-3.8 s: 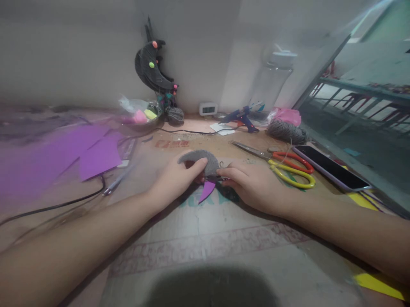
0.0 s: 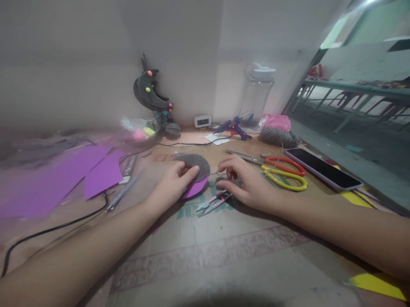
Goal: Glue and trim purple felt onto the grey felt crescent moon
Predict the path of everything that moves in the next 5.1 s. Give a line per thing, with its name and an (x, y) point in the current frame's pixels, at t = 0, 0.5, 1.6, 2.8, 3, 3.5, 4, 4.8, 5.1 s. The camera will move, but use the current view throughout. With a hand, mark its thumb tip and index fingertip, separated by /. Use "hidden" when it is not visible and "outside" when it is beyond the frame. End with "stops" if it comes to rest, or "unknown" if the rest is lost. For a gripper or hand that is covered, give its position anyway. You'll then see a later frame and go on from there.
grey and purple crescent moon: (202, 167) (202, 167) (199, 165) (199, 163) (185, 165) (204, 192) (207, 190) (207, 177) (206, 172)
blue hot glue gun: (232, 126) (232, 126) (232, 126) (239, 123) (246, 125) (240, 155) (240, 155) (245, 157) (247, 153)
left hand: (202, 166)/(196, 175) (200, 166)/(198, 175) (196, 162)/(191, 177) (197, 161)/(192, 173) (198, 163)/(193, 167) (199, 167)/(196, 164) (198, 163)/(195, 159) (204, 171)/(204, 179) (213, 185)/(216, 179)
right hand: (218, 184)/(217, 175) (216, 180)/(212, 178) (233, 157)/(229, 154) (238, 132)/(240, 130) (240, 135)/(242, 143) (232, 164)/(228, 163) (225, 167)/(226, 167) (229, 167)/(231, 165) (231, 163)/(234, 160)

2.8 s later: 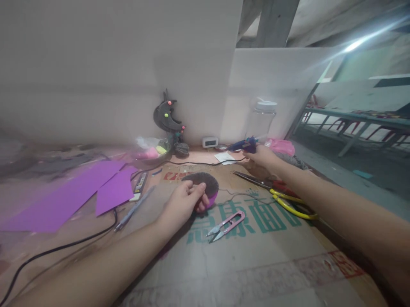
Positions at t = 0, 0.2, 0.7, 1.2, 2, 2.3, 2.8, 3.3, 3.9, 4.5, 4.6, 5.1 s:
grey and purple crescent moon: (210, 184) (197, 185) (214, 214) (217, 213) (217, 199) (217, 193) (204, 179) (211, 183) (218, 182) (221, 181) (221, 180) (215, 189)
blue hot glue gun: (245, 146) (253, 148) (249, 178) (249, 179) (254, 181) (256, 176) (256, 185) (251, 182) (256, 186) (260, 188) (260, 186) (255, 192)
left hand: (208, 182)/(203, 194) (209, 184)/(204, 188) (210, 188)/(206, 185) (209, 185)/(205, 180) (214, 192)/(214, 200) (224, 208)/(226, 201) (206, 184)/(201, 193) (213, 188)/(205, 198) (222, 199)/(222, 208) (208, 191)/(206, 201) (195, 182)/(194, 189) (214, 189)/(208, 202)
right hand: (244, 154)/(246, 153) (247, 158)/(249, 165) (241, 186)/(237, 185) (235, 189)/(236, 189) (239, 189)/(241, 188) (241, 186)/(243, 183) (243, 189)/(245, 189) (237, 190)/(240, 190) (238, 192)/(239, 195) (241, 191)/(243, 192) (242, 190)/(244, 191) (239, 197)/(239, 198)

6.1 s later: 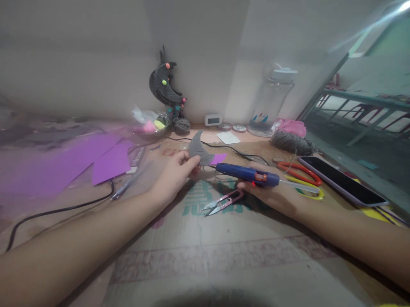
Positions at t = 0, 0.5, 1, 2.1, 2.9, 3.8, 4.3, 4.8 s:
blue hot glue gun: (247, 175) (245, 174) (245, 175) (245, 174) (246, 173) (249, 168) (249, 166) (255, 153)
right hand: (236, 184)/(244, 184) (234, 184)/(246, 184) (234, 184)/(246, 184) (236, 183)/(249, 185) (235, 183)/(248, 184) (240, 175)/(248, 177) (241, 174)/(249, 175) (248, 158)/(251, 163)

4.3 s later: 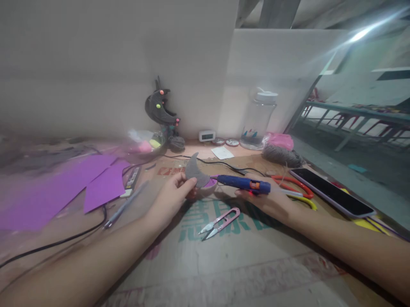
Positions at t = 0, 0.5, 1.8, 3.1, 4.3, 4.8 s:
blue hot glue gun: (243, 183) (247, 169) (232, 144) stops
right hand: (236, 191)/(243, 192) (241, 175)/(245, 179) (239, 161)/(238, 163) (241, 171)/(238, 174) (234, 184)/(235, 194) (217, 205)/(218, 208)

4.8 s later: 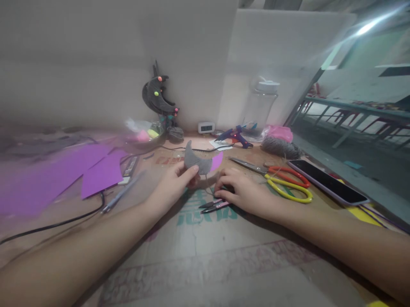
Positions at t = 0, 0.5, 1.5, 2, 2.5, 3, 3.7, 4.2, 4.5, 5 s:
grey and purple crescent moon: (199, 163) (194, 164) (204, 176) (205, 171) (207, 173) (207, 174) (207, 182) (208, 185) (210, 186) (204, 175)
left hand: (201, 168)/(198, 176) (200, 170)/(195, 162) (205, 180)/(205, 177) (204, 184)/(207, 180) (212, 190)/(205, 187) (212, 190)/(203, 186) (205, 177)/(204, 167) (206, 179)/(207, 170) (207, 181)/(208, 171) (201, 172)/(199, 159)
right hand: (214, 194)/(216, 196) (222, 187)/(217, 182) (221, 197)/(222, 191) (222, 188)/(220, 196) (227, 179)/(226, 182) (225, 182)/(220, 181) (225, 184)/(224, 188) (226, 181)/(226, 185) (226, 179)/(226, 182) (238, 165)/(237, 165)

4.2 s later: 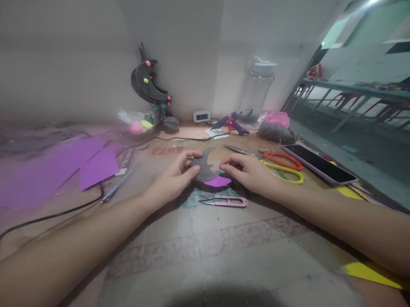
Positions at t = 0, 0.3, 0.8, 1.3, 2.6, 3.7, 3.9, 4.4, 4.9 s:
grey and purple crescent moon: (204, 171) (206, 172) (199, 162) (196, 157) (202, 166) (197, 161) (196, 160) (198, 161) (198, 163)
pink thread snips: (224, 201) (224, 201) (224, 201) (224, 201) (224, 201) (224, 201) (219, 201) (219, 181) (220, 166)
left hand: (201, 166)/(202, 157) (202, 167)/(203, 158) (195, 159)/(193, 147) (194, 155)/(191, 142) (207, 169)/(208, 163) (202, 162)/(203, 159) (202, 160)/(202, 161) (203, 162)/(204, 159) (201, 162)/(201, 163)
right hand: (221, 167)/(221, 171) (221, 165)/(221, 168) (233, 151)/(232, 151) (221, 161)/(223, 166) (218, 171)/(215, 168) (242, 141)/(247, 162) (218, 222)/(215, 200) (228, 186)/(213, 184) (230, 162)/(218, 158)

